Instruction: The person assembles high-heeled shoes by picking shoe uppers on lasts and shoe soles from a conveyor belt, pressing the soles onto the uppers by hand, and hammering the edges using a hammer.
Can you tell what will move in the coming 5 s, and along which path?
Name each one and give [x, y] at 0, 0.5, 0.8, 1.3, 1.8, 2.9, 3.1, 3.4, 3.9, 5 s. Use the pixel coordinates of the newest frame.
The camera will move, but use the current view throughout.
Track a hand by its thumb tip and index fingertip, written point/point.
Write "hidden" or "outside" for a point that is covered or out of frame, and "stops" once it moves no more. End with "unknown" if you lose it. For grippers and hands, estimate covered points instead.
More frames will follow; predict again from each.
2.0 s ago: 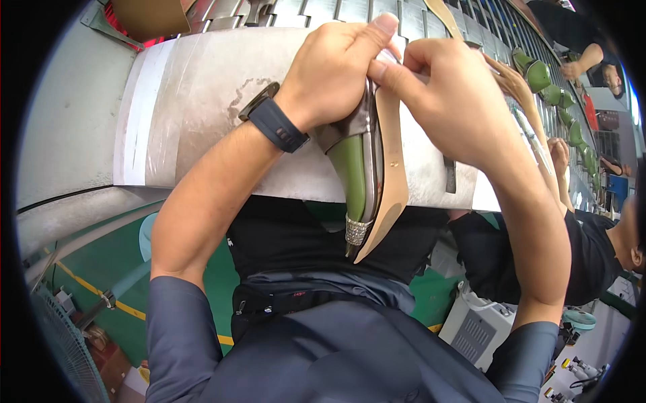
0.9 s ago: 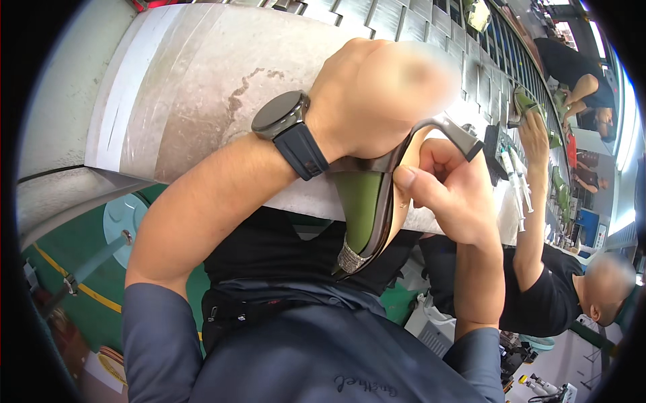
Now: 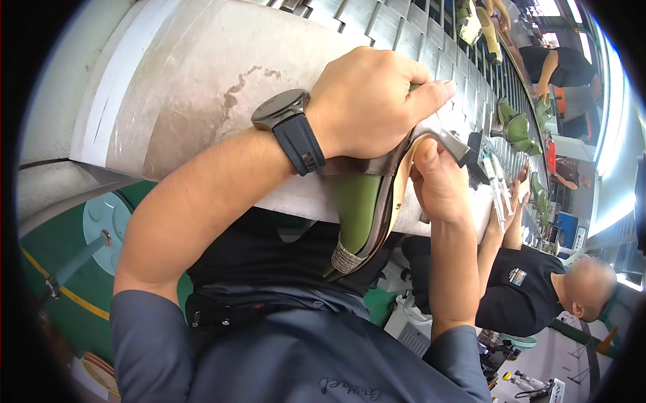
metallic high-heeled sandal with tan sole on green last: [371, 181] [375, 181] [375, 181] [377, 180] [377, 182] [371, 166] [370, 162] [368, 162] [379, 158] [392, 153]
dark cobbler's hammer: [466, 185] [466, 185] [466, 185] [466, 185] [466, 185] [466, 185] [466, 185] [466, 185] [466, 185] [450, 184]
left hand: [439, 91]/[419, 93] [443, 92]/[418, 98] [444, 86]/[414, 87] [440, 84]/[414, 93] [447, 88]/[423, 95] [342, 220]/[352, 172] [342, 222]/[352, 176] [345, 219]/[354, 179] [348, 230]/[367, 157] [421, 166]/[432, 91]
right hand: [414, 146]/[394, 128] [402, 137]/[401, 124] [400, 151]/[390, 128] [386, 200]/[388, 149] [392, 159]/[380, 134] [367, 192]/[400, 126] [370, 193]/[399, 129] [367, 192]/[395, 129] [388, 180]/[419, 112] [440, 185]/[443, 158]

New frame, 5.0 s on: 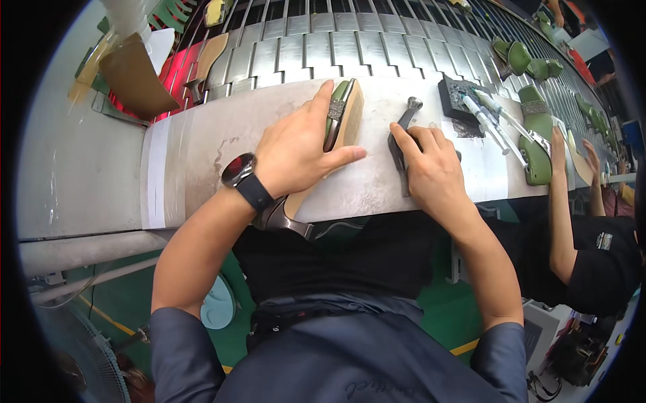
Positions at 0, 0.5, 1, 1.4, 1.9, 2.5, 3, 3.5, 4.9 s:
metallic high-heeled sandal with tan sole on green last: [318, 151] [318, 152] [312, 149] [311, 148] [307, 151] [303, 152] [299, 156] [302, 156] [284, 98]
dark cobbler's hammer: [404, 146] [403, 150] [397, 123] [396, 92] [387, 88] [354, 184] [333, 217] [318, 215] [429, 130]
left hand: [356, 147]/[324, 80] [340, 154]/[342, 78] [336, 163]/[337, 87] [336, 170]/[332, 88] [335, 174]/[333, 90] [318, 167]/[317, 93] [308, 140]/[312, 117] [303, 134]/[307, 117] [327, 119]/[308, 19]
right hand: [418, 153]/[399, 126] [396, 136]/[379, 127] [362, 146]/[359, 118] [364, 114]/[360, 100] [368, 103]/[361, 94] [327, 188]/[333, 153] [311, 215]/[317, 186] [288, 223]/[284, 190] [410, 106]/[391, 98]

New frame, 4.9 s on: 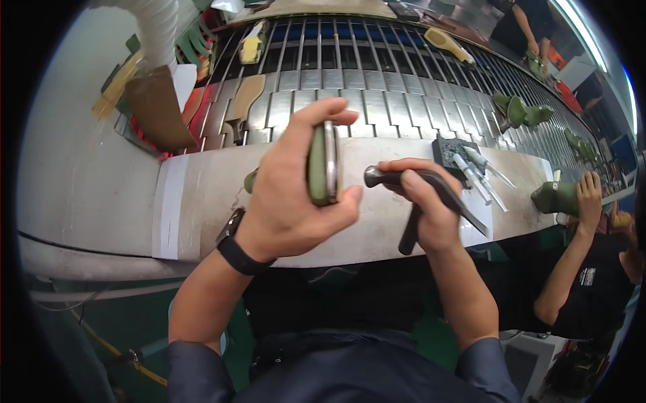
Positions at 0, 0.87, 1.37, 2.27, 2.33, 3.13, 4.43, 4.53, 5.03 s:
metallic high-heeled sandal with tan sole on green last: [318, 166] [284, 227] [289, 221] [293, 221] [293, 223] [302, 224] [302, 221] [298, 223] [293, 219]
dark cobbler's hammer: [424, 193] [371, 286] [374, 261] [345, 271] [345, 284] [342, 190] [356, 191] [364, 214] [375, 197]
left hand: [348, 184]/[340, 103] [343, 278]/[317, 227] [328, 263]/[303, 241] [320, 260]/[314, 247] [320, 259]/[313, 246] [333, 275]/[326, 259] [328, 263]/[324, 250] [327, 262]/[324, 250] [334, 274]/[290, 241]
right hand: [409, 171]/[393, 163] [368, 296]/[354, 263] [366, 255]/[350, 243] [340, 287]/[329, 262] [339, 299]/[327, 275] [345, 206]/[336, 204] [341, 185]/[335, 187] [363, 217]/[356, 207] [389, 195]/[380, 173]

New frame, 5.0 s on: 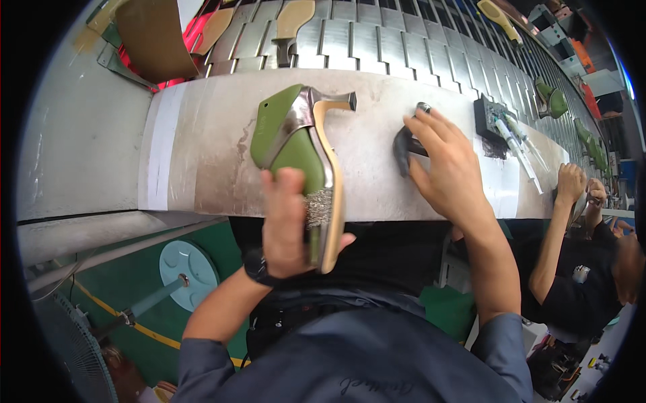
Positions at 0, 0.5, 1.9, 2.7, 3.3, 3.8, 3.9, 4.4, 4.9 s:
metallic high-heeled sandal with tan sole on green last: [303, 161] [298, 194] [444, 36] stops
tan shoe sole with heel: [291, 26] [291, 26] [291, 26] [291, 26] [291, 26] [298, 22] [302, 20] [325, 63] [324, 77]
left hand: [347, 233]/[300, 190] [160, 234]/[213, 161] [282, 187]/[282, 179] [279, 185]/[278, 179] [276, 186]/[276, 179] [307, 50]/[288, 35] [315, 41]/[298, 27] [301, 55]/[310, 54] [315, 66]/[314, 84]
right hand: [421, 146]/[415, 118] [413, 184]/[345, 182] [312, 100]/[320, 76] [312, 102]/[322, 79] [313, 105]/[321, 78] [314, 87]/[322, 64] [328, 65]/[335, 52] [331, 56]/[319, 54] [340, 54]/[321, 76]

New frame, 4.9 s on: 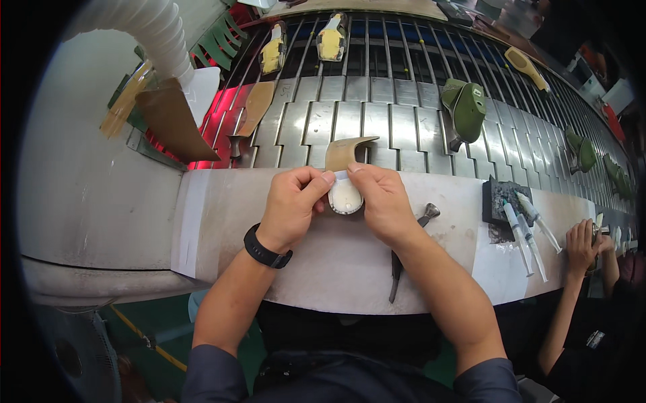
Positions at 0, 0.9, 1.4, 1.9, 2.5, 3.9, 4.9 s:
tan shoe sole with heel: [346, 169] [366, 141] [353, 137] [369, 171] [438, 208] [405, 235] [373, 361]
shoe upper on green last with yellow glued bottom: [330, 40] [333, 33] [314, 41] [237, 241] [241, 279] [208, 252] [276, 297]
left hand: [332, 170]/[333, 185] [344, 47]/[304, 35] [320, 63]/[293, 47] [236, 273]/[191, 232] [207, 295]/[187, 265] [138, 224]/[141, 176] [228, 261]/[231, 163]
right hand: [353, 160]/[337, 182] [319, 203]/[333, 179] [319, 194]/[334, 180] [330, 196]/[341, 185] [399, 247]/[418, 227] [393, 273]/[412, 256] [375, 368]/[357, 350]

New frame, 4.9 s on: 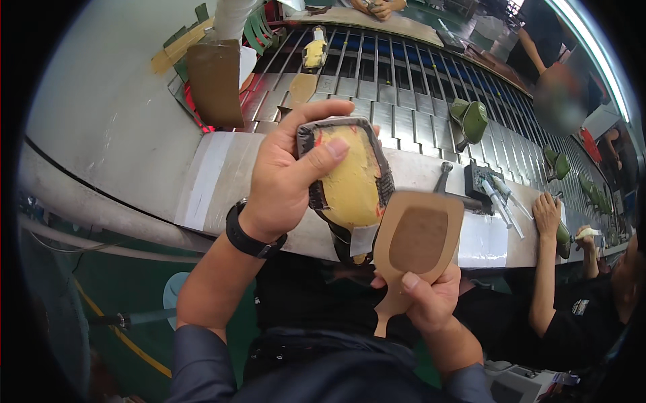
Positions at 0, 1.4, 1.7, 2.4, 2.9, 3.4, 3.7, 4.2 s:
tan shoe sole with heel: [414, 247] [361, 247] [358, 247] [330, 263] [350, 190] [374, 171] [375, 169] [347, 187]
shoe upper on green last with yellow glued bottom: [346, 186] [328, 233] [321, 233] [296, 226] [311, 192] [327, 185] [329, 187] [307, 191]
left hand: [339, 135]/[341, 90] [301, 195]/[378, 171] [287, 177]/[374, 176] [327, 205]/[325, 199] [280, 79]/[343, 105] [324, 92]/[364, 84] [331, 97]/[360, 81] [309, 111]/[347, 106]
right hand: [409, 268]/[392, 255] [369, 263]/[344, 264] [363, 264]/[342, 264] [326, 284]/[320, 295] [371, 188]/[342, 197] [390, 167]/[363, 172] [393, 167]/[364, 170] [358, 201]/[339, 205]

